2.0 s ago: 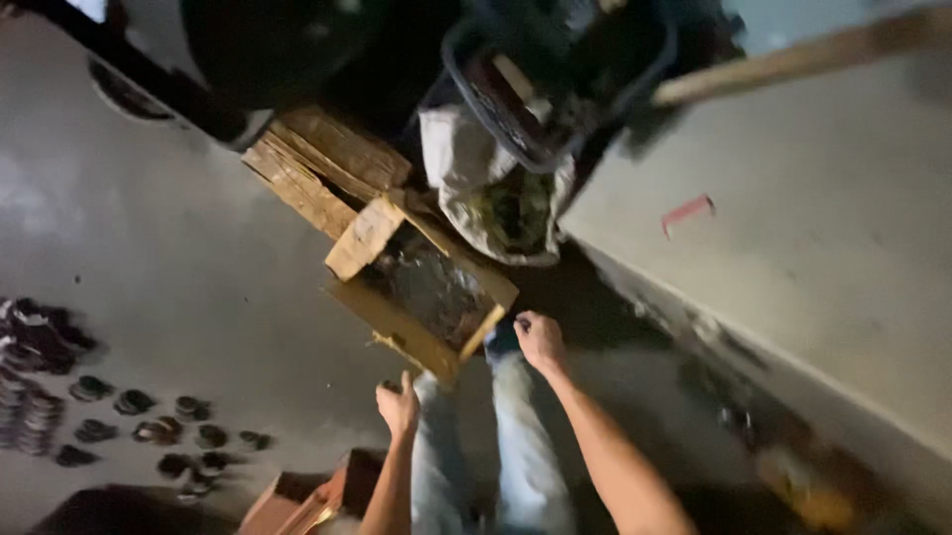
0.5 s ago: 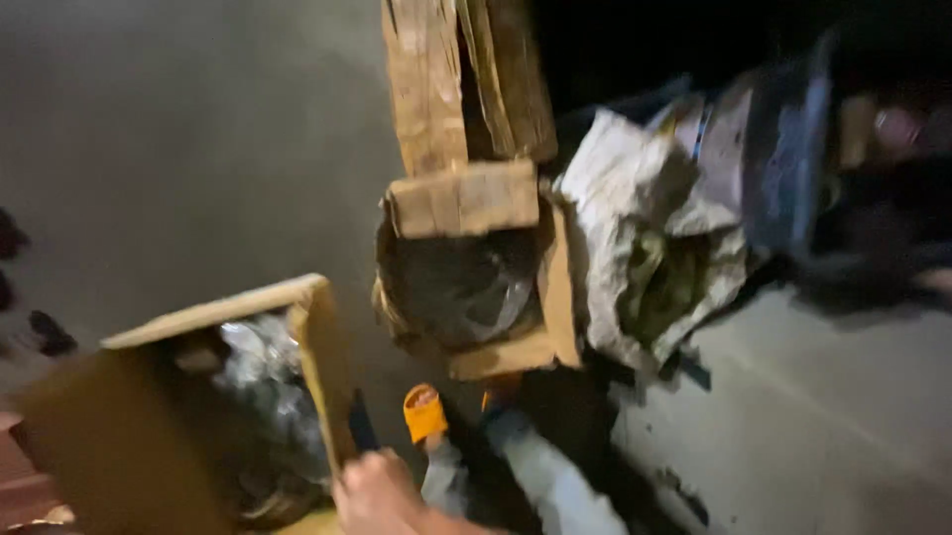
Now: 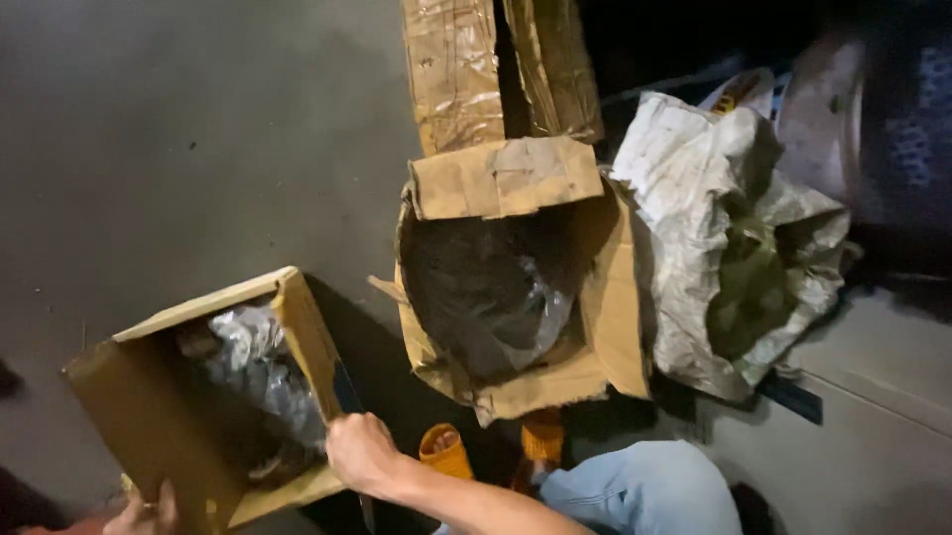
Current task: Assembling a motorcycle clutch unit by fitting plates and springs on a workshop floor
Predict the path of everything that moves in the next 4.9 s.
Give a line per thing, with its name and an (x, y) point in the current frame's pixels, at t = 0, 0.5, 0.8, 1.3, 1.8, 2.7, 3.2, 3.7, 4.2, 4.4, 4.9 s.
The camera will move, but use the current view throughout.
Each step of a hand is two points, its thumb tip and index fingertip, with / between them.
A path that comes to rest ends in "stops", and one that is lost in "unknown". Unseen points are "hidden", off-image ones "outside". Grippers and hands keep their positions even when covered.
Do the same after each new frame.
small open cardboard box of parts: (223, 401) (241, 391) stops
large clear plastic bag: (498, 297) (498, 297) (530, 303) (556, 327) (503, 326) (475, 294) (491, 264) (489, 266) (496, 263) stops
plastic packet of clutch shoes: hidden hidden hidden hidden hidden hidden hidden (565, 335) (284, 257) (303, 217) (340, 210)
right hand: (335, 452)/(351, 454) (508, 301)/(543, 277) (548, 322)/(564, 307) (487, 399)/(482, 384) (479, 360)/(485, 360) (543, 330)/(540, 330) (534, 328)/(533, 317) (565, 371)/(571, 322) (576, 356)/(579, 311) (531, 391)/(524, 366) (337, 409)/(308, 399)

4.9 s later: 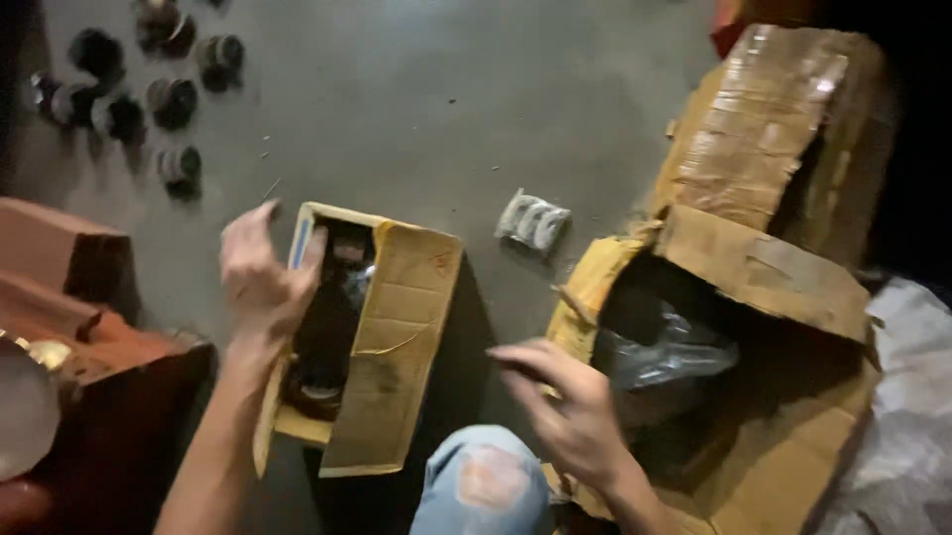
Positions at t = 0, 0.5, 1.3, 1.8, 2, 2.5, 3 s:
small open cardboard box of parts: (364, 339) (367, 327) outside outside outside (767, 490) (753, 410)
left hand: (329, 243)/(288, 208) (288, 358)/(265, 365) outside outside outside (644, 519)/(618, 534) (680, 444)/(656, 431)
right hand: (511, 385)/(494, 357) (426, 364)/(457, 338) outside outside outside outside (876, 430)/(890, 434)

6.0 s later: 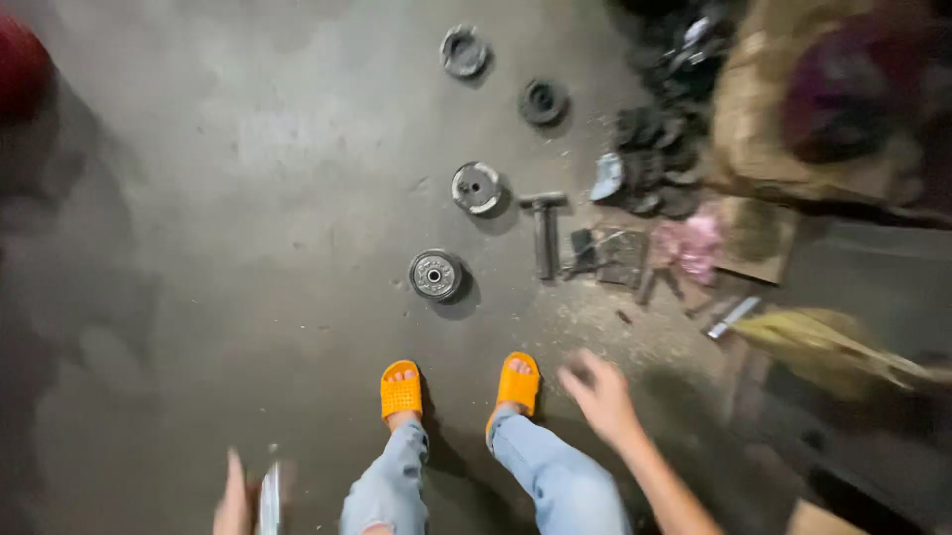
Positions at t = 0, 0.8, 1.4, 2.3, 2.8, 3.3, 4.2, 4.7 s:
plastic packet of clutch shoes: hidden (402, 364) (339, 249) (329, 232) stops
silver geared clutch drum: (436, 275) (357, 237) (329, 171) stops
dark round clutch hub: (543, 103) (543, 103) (543, 103) (517, 111) (492, 286) (431, 272) (433, 270) (417, 246)
right hand: (562, 391)/(569, 385) (365, 260)/(346, 205) (446, 125)/(441, 98) (501, 137)/(528, 88) (495, 309)/(485, 260) (451, 300)/(439, 248) (583, 250)/(591, 246) (628, 229)/(624, 236)

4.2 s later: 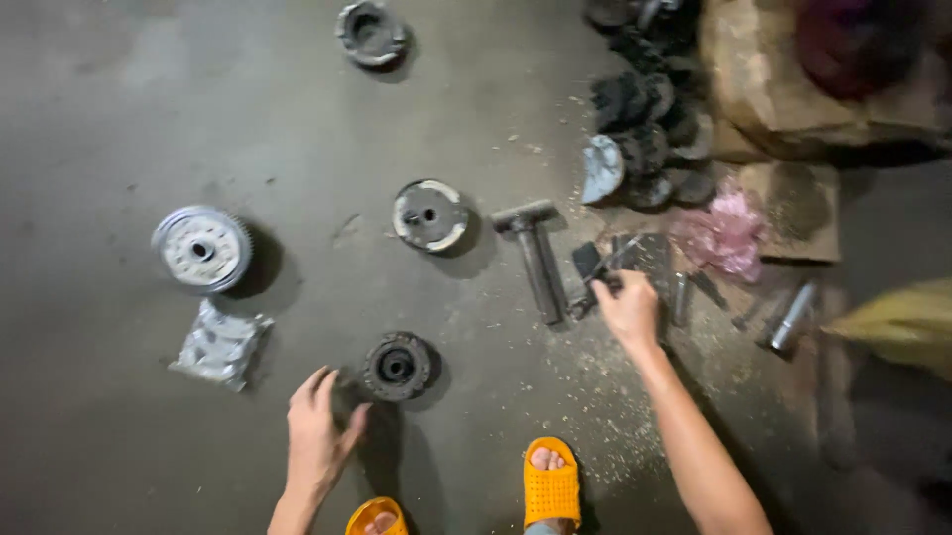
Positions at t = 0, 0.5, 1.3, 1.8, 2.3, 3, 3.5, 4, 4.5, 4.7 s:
dark round clutch hub: (397, 366) (365, 335) (360, 324) (360, 324) (358, 328) (360, 313) (362, 315) (371, 313) stops
pick tool with flat black handle: (589, 263) (589, 263) (589, 263) (591, 262) (601, 302) (372, 301) (371, 304) (376, 298) (380, 290) (415, 321)
thin metal rod: (613, 259) (612, 262) hidden hidden hidden (584, 235) stops
left hand: (365, 414)/(336, 373) (400, 352)/(336, 311) (354, 388)/(329, 360) (354, 385)/(331, 358) (374, 368)/(347, 301) (394, 342)/(334, 295) (402, 337)/(333, 298) (377, 319)/(343, 304) (366, 299)/(360, 292) (361, 297)/(352, 286)
right hand: (600, 286)/(608, 279) (648, 245)/(644, 255) (629, 268)/(636, 259) (582, 277)/(603, 259) (612, 257)/(613, 242) (379, 295)/(365, 287) (381, 301)/(367, 290) (390, 298)/(378, 288) (380, 292)/(381, 291) (382, 285)/(381, 284)

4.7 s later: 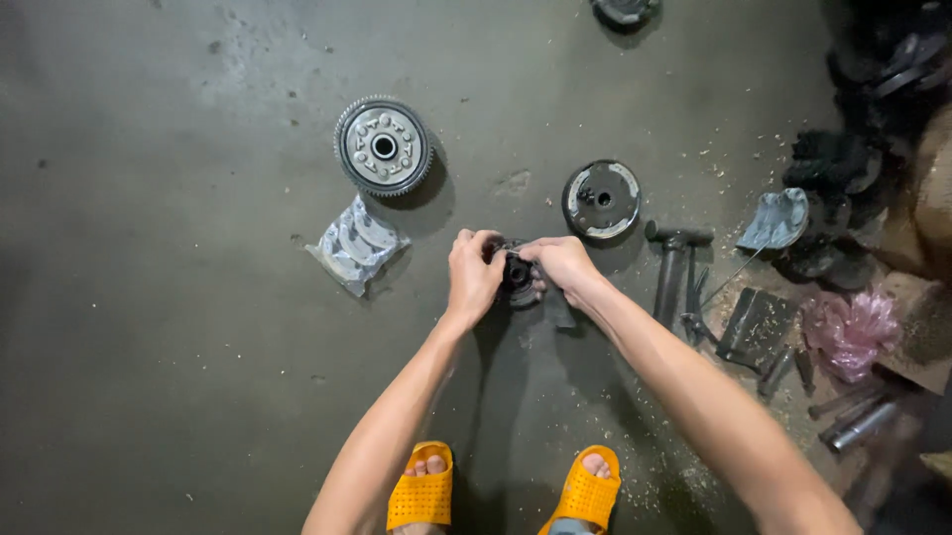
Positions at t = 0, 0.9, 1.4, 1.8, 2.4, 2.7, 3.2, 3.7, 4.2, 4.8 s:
dark round clutch hub: (515, 273) (522, 275) (519, 277) (523, 279) (529, 348) (530, 345) (506, 276) (504, 273) (511, 282) (516, 282)
pick tool with flat black handle: (559, 305) (550, 297) (552, 297) (582, 292) (579, 296) (578, 297) (559, 291) (546, 275) (594, 243) (589, 322)
left hand: (502, 257)/(498, 243) (509, 260)/(499, 254) (480, 220)/(473, 220) (509, 302)/(543, 250) (544, 387)/(508, 312) (539, 379)/(521, 305) (509, 315)/(497, 240) (491, 309)/(493, 241) (510, 258)/(505, 249) (502, 262)/(506, 251)
right hand: (525, 252)/(519, 249) (543, 299)/(539, 289) (543, 302)/(539, 291) (573, 298)/(570, 280) (575, 302)/(573, 298) (576, 305)/(576, 299) (553, 293)/(549, 277) (538, 270)/(530, 259) (545, 270)/(528, 258) (546, 266)/(546, 274)

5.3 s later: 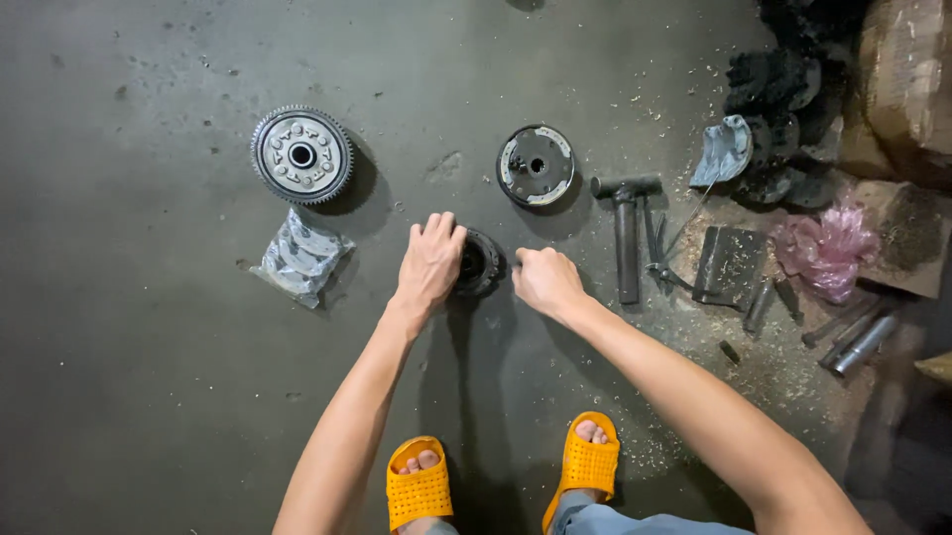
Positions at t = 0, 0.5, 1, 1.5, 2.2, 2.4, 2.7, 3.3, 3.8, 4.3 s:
pick tool with flat black handle: (519, 266) (522, 264) (521, 264) (521, 262) (520, 263) (522, 261) (517, 260) (549, 229) (550, 224) (491, 237)
left hand: (461, 244)/(455, 242) (465, 243)/(443, 235) (452, 235)/(454, 227) (456, 243)/(459, 238) (411, 211)/(407, 209) (467, 286)/(472, 218) (489, 275)/(439, 222) (473, 294)/(433, 235) (475, 294)/(434, 235) (468, 228)/(457, 224)
right hand: (520, 272)/(526, 272) (521, 270)/(524, 268) (520, 271)/(524, 269) (521, 270)/(523, 265) (520, 269)/(520, 270) (523, 268)/(522, 266) (515, 265)/(509, 248) (483, 238)/(475, 229) (481, 238)/(474, 226) (492, 235)/(476, 222)

